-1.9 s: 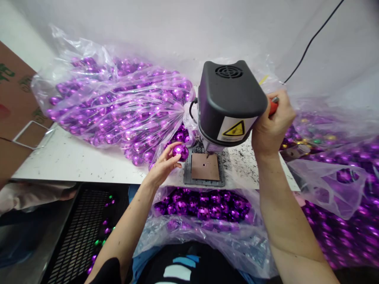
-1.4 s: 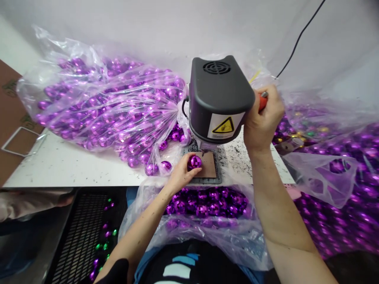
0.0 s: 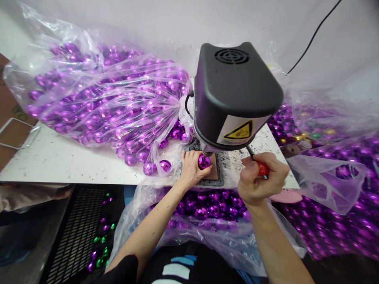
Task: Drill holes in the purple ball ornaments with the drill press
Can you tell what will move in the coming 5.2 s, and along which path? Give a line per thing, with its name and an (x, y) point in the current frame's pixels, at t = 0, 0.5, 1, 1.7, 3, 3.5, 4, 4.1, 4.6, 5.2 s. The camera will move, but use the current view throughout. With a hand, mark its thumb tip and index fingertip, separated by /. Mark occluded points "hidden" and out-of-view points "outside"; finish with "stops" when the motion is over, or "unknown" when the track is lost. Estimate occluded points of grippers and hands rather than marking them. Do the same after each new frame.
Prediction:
drill press lever with red grip: (261, 168) (267, 158) (275, 149) (283, 102) (284, 101) (284, 101) (272, 158) (267, 163) (258, 168) (243, 168)
purple ball ornament: (165, 166) (165, 166) (165, 166) hidden (199, 161) (204, 161) stops
left hand: (209, 165)/(204, 156) (209, 166)/(203, 156) (209, 165)/(204, 157) (180, 174)/(181, 167) (202, 158)/(200, 154) (209, 163)/(203, 156) stops

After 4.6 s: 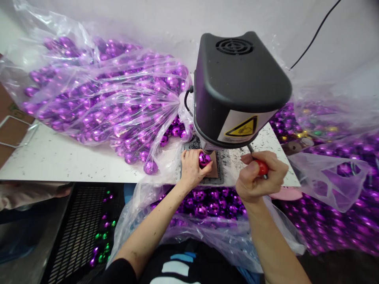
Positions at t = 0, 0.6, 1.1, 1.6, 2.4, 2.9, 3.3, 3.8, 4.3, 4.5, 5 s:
drill press lever with red grip: (260, 166) (244, 166) (297, 114) (296, 112) (293, 104) (289, 100) (288, 97) (290, 96) stops
purple ball ornament: (204, 159) (204, 160) (207, 178) hidden hidden hidden hidden hidden hidden hidden hidden
purple ball ornament: hidden hidden hidden hidden hidden (170, 155) (168, 153) (189, 161) (202, 160) stops
left hand: (208, 161)/(203, 155) (209, 161)/(203, 155) (211, 184)/(208, 170) (227, 202)/(228, 188) (141, 169)/(140, 164) (146, 156)/(143, 150) (170, 156)/(172, 148) (193, 165)/(188, 151) (207, 165)/(202, 152) stops
right hand: (245, 160)/(253, 154) (237, 164)/(240, 159) (295, 92)/(274, 108) (300, 91)/(277, 108) (288, 85)/(271, 101) (287, 77)/(268, 99) (287, 73)/(268, 100) (292, 73)/(269, 99) (296, 71)/(267, 96) stops

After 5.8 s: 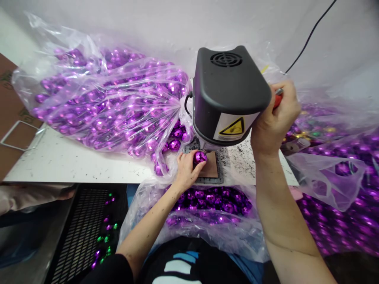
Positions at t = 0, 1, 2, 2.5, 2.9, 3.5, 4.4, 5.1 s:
drill press lever with red grip: (277, 99) (280, 107) (255, 165) (245, 166) (276, 127) (279, 112) (277, 100) (278, 100)
purple ball ornament: (174, 145) (174, 145) (174, 145) (174, 145) (174, 145) (173, 144) (196, 158) (204, 159)
left hand: (203, 161)/(199, 152) (209, 163)/(204, 154) (210, 164)/(204, 154) (209, 164)/(204, 153) (209, 164)/(204, 153) (179, 148)/(178, 142) (200, 158)/(197, 150) (209, 163)/(205, 154)
right hand: (278, 82)/(259, 100) (272, 92)/(261, 105) (243, 158)/(242, 155) (236, 161)/(235, 157) (267, 120)/(261, 122) (271, 90)/(266, 111) (268, 82)/(261, 101) (275, 84)/(261, 103)

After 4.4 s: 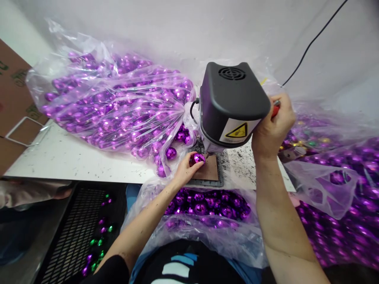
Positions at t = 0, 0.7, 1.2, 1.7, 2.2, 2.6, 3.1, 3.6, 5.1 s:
drill press lever with red grip: (275, 110) (276, 109) (260, 163) (255, 168) (247, 170) (274, 134) (277, 120) (276, 110) (259, 163)
purple ball ornament: (198, 160) (206, 162) (205, 162) (206, 162) (206, 162) (206, 163) hidden hidden hidden
purple ball ornament: (171, 154) (171, 154) (171, 154) (171, 154) (171, 154) (171, 154) (182, 158) (194, 163) (206, 162)
left hand: (202, 161)/(198, 153) (211, 166)/(207, 157) (210, 166)/(206, 156) (210, 166)/(206, 156) (210, 167)/(206, 157) (210, 168)/(205, 158) (179, 162)/(182, 156) (198, 166)/(194, 154) (210, 167)/(205, 157)
right hand: (268, 94)/(261, 110) (273, 96)/(261, 112) (246, 159)/(252, 153) (243, 164)/(244, 159) (236, 166)/(232, 163) (265, 127)/(259, 127) (272, 103)/(262, 119) (273, 96)/(262, 113) (246, 159)/(252, 153)

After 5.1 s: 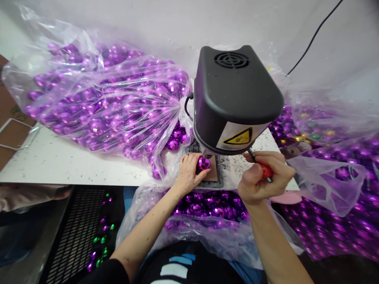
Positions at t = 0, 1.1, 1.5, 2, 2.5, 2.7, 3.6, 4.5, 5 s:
drill press lever with red grip: (264, 170) (250, 171) (290, 113) (288, 110) (286, 108) stops
purple ball ornament: (204, 163) (204, 162) (209, 188) hidden hidden hidden hidden hidden hidden
purple ball ornament: (173, 145) (173, 145) (173, 145) (166, 151) (183, 168) (187, 169) (179, 172) hidden hidden
left hand: (209, 168)/(204, 157) (209, 168)/(203, 157) (211, 193)/(211, 177) (167, 156)/(174, 150) (182, 165)/(187, 158) (193, 173)/(189, 158) (185, 178)/(176, 162) (160, 173)/(162, 172) (170, 173)/(167, 173)
right hand: (248, 163)/(255, 157) (243, 169)/(247, 163) (288, 95)/(271, 111) (287, 93)/(271, 111) (285, 90)/(270, 110) (285, 91)/(269, 110) (287, 89)/(268, 110) (284, 91)/(271, 111) (291, 90)/(268, 111)

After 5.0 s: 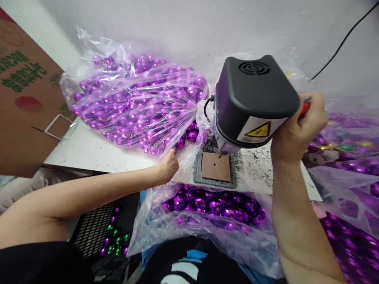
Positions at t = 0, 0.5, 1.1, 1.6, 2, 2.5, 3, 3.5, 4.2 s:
drill press lever with red grip: (304, 107) (305, 108) (305, 108) (305, 107) (306, 107) (305, 107) (307, 106) (306, 106) (289, 161)
purple ball ornament: hidden (186, 152) (202, 164) (203, 167) (206, 161) (214, 163) (219, 162) stops
left hand: (184, 169)/(181, 169) (191, 162)/(191, 146) (207, 165)/(205, 156) (208, 169)/(206, 161) (211, 166)/(207, 155) (217, 168)/(215, 155) (222, 167)/(217, 156) stops
right hand: (309, 92)/(288, 112) (309, 91)/(287, 110) (308, 91)/(287, 111) (309, 92)/(287, 109) (310, 92)/(286, 109) (307, 92)/(286, 108) (304, 94)/(287, 108) (303, 94)/(286, 109) (277, 154)/(276, 150)

